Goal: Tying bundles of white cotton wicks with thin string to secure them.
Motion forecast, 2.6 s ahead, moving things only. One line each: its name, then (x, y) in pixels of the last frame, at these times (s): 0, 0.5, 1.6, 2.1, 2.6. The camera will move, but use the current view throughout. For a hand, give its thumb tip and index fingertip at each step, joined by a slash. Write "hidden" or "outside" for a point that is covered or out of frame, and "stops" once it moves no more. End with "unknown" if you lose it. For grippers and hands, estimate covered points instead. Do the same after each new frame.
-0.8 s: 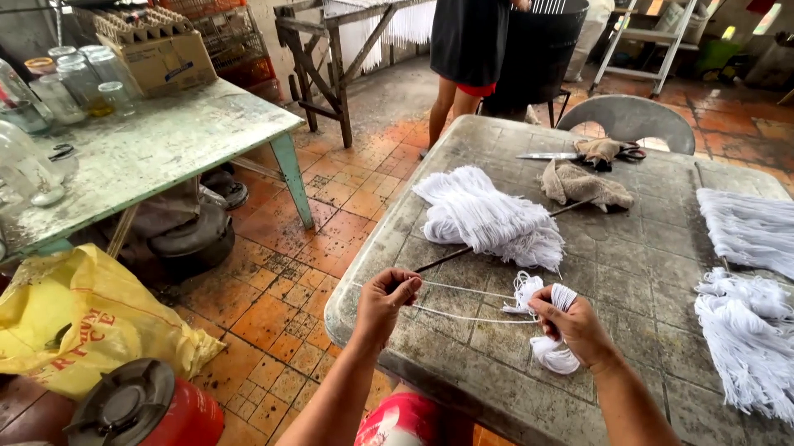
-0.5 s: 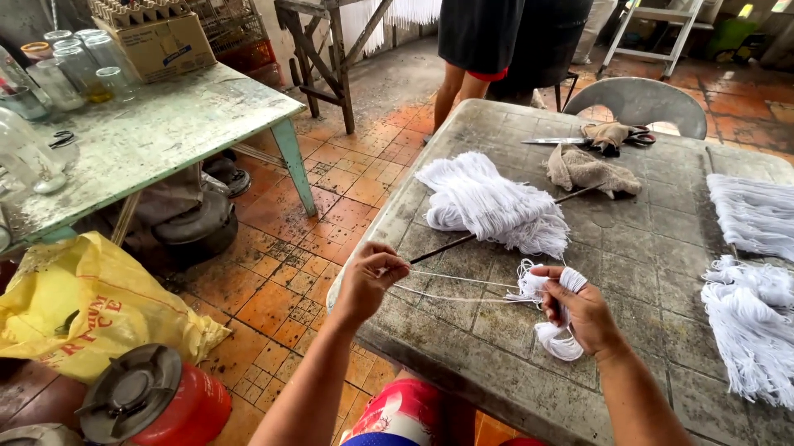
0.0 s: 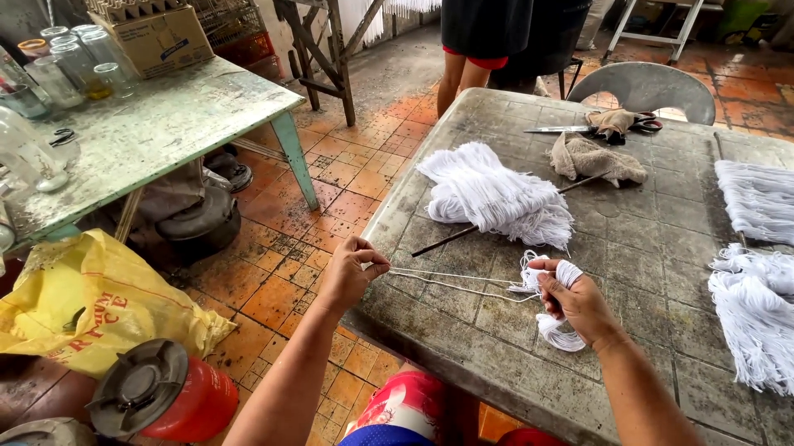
small white cotton wick bundle: (555, 299) (562, 299) (565, 278) (552, 283) (554, 281)
left hand: (389, 268)/(386, 267) (384, 263)/(377, 260) (536, 281)/(542, 276) (535, 292)/(533, 291) (522, 268)/(521, 269)
right hand: (542, 275)/(534, 267) (562, 274)/(550, 255) (539, 276)/(561, 245) (526, 280)/(518, 286) (531, 271)/(529, 274)

